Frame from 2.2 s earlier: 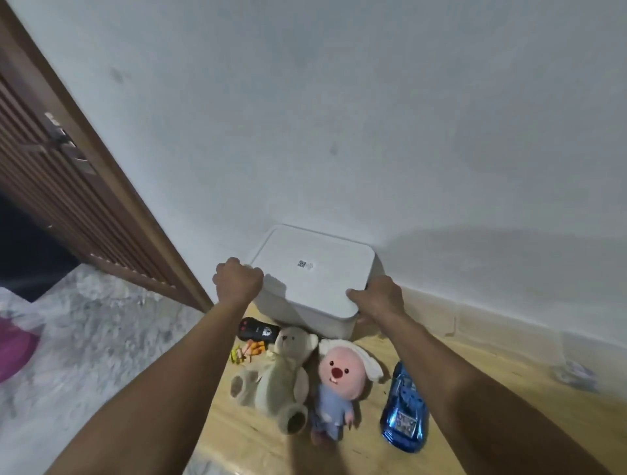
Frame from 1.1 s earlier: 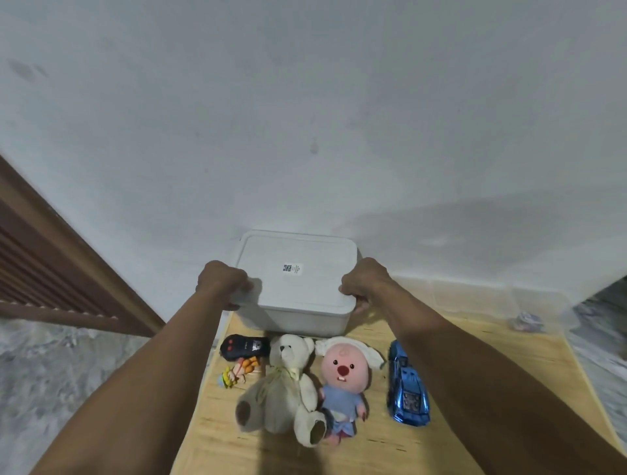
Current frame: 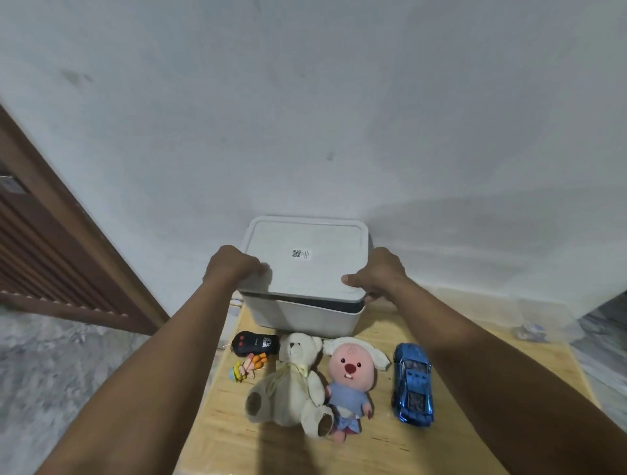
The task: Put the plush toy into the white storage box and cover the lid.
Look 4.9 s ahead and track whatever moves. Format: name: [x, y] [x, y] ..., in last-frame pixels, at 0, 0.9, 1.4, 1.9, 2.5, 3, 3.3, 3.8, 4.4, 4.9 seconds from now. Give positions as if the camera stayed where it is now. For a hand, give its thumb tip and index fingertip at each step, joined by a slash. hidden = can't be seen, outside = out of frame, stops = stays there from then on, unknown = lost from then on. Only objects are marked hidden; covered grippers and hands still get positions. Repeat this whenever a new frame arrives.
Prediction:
white box lid: [305, 257] [529, 367] [537, 414] [525, 416] stops
white teddy bear: [292, 382] [292, 382] [292, 382] [292, 382] [292, 382] [292, 379] [295, 388] [269, 256] [294, 259] [297, 278]
pink plush in blue outfit: [350, 383] [350, 383] [350, 383] [350, 383] [350, 383] [349, 386] [360, 385] [340, 264] [324, 270] [323, 283]
left hand: [266, 267]/[243, 269] [470, 347]/[455, 340] [506, 414]/[477, 384] [466, 369]/[453, 352] [320, 361]/[297, 358] [309, 390]/[281, 367] [300, 392]/[286, 378] [272, 266]/[258, 247] [300, 259]/[280, 247] [287, 277]/[276, 268]
right hand: [341, 282]/[360, 274] [621, 435]/outside outside [542, 390]/[550, 394] [370, 374]/[377, 348] [338, 379]/[357, 345] [352, 371]/[359, 341] [338, 252]/[344, 224] [318, 271]/[338, 245] [322, 283]/[335, 268]

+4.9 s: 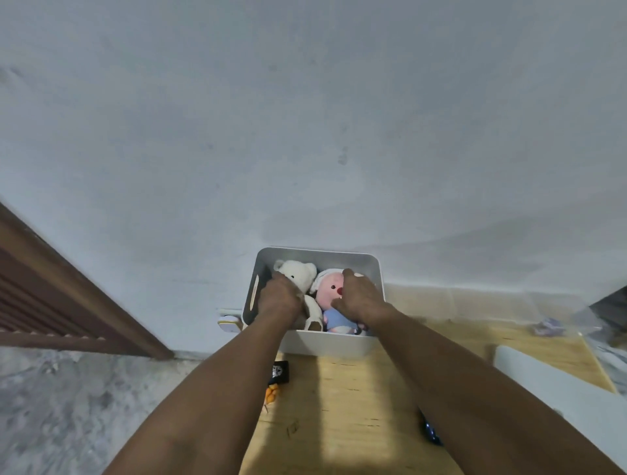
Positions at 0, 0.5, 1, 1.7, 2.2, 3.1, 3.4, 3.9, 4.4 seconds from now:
black remote control: [279, 372] [279, 372] [279, 372] [258, 375] [243, 373] [346, 281] [340, 285] [334, 292] [333, 316]
small colorful figurine: [270, 394] [270, 394] [270, 394] [266, 402] [239, 422] [295, 304] [304, 304] [306, 309] [305, 311]
left hand: [293, 296]/[279, 285] [291, 286]/[281, 286] [218, 303]/[218, 309] [255, 408]/[254, 404] [240, 432]/[229, 420] [294, 308]/[295, 291] [303, 311]/[306, 296] [301, 310]/[302, 300] [302, 314]/[302, 304]
right hand: [334, 300]/[345, 281] [336, 293]/[339, 282] [278, 328]/[281, 332] [287, 387]/[274, 375] [264, 388]/[251, 361] [349, 306]/[352, 275] [355, 304]/[353, 277] [354, 297]/[348, 283] [342, 309]/[337, 297]

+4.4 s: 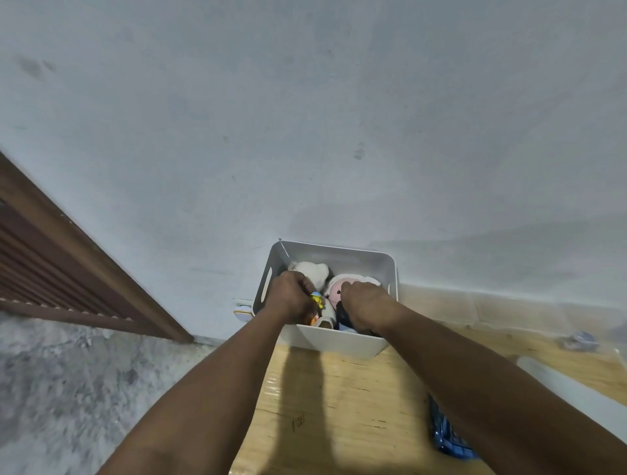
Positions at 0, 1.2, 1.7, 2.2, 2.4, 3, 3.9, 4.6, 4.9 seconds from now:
white box lid: [583, 400] [583, 400] [583, 400] [583, 400] [583, 400] [606, 447] outside [463, 288] [361, 277]
left hand: [312, 310]/[312, 300] [293, 280]/[287, 282] [339, 272]/[329, 268] [470, 320]/[464, 315] [518, 367]/[503, 353] [595, 437]/[542, 409] [569, 393]/[538, 382] [390, 276]/[381, 284] [297, 272]/[290, 265]
right hand: [353, 307]/[349, 295] [356, 312]/[350, 298] [393, 281]/[392, 279] [522, 350]/[526, 343] [589, 394]/[599, 400] outside outside [553, 300]/[545, 298] [437, 286]/[434, 284]

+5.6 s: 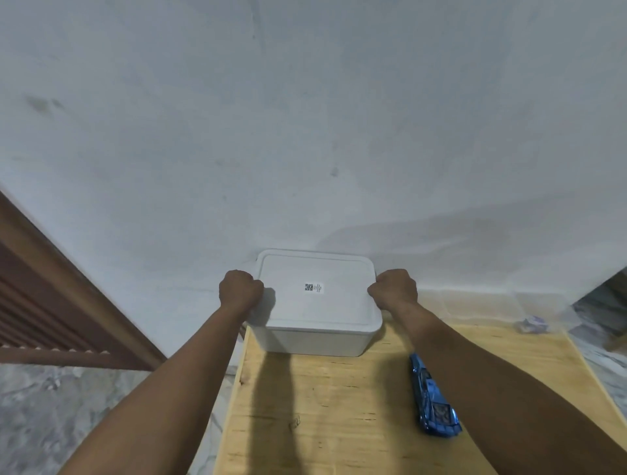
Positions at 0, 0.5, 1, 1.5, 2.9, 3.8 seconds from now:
blue toy car: [433, 400] [433, 400] [433, 400] [433, 400] [433, 400] [439, 382]
left hand: [248, 293]/[245, 289] [259, 282]/[258, 278] [283, 281]/[262, 260] [286, 283]/[265, 260] [371, 364]/[363, 304] [459, 427]/[440, 395]
right hand: [382, 294]/[384, 291] [369, 287]/[373, 271] [345, 289]/[362, 272] [345, 288]/[360, 271] [410, 374]/[411, 303] [474, 414]/[451, 379]

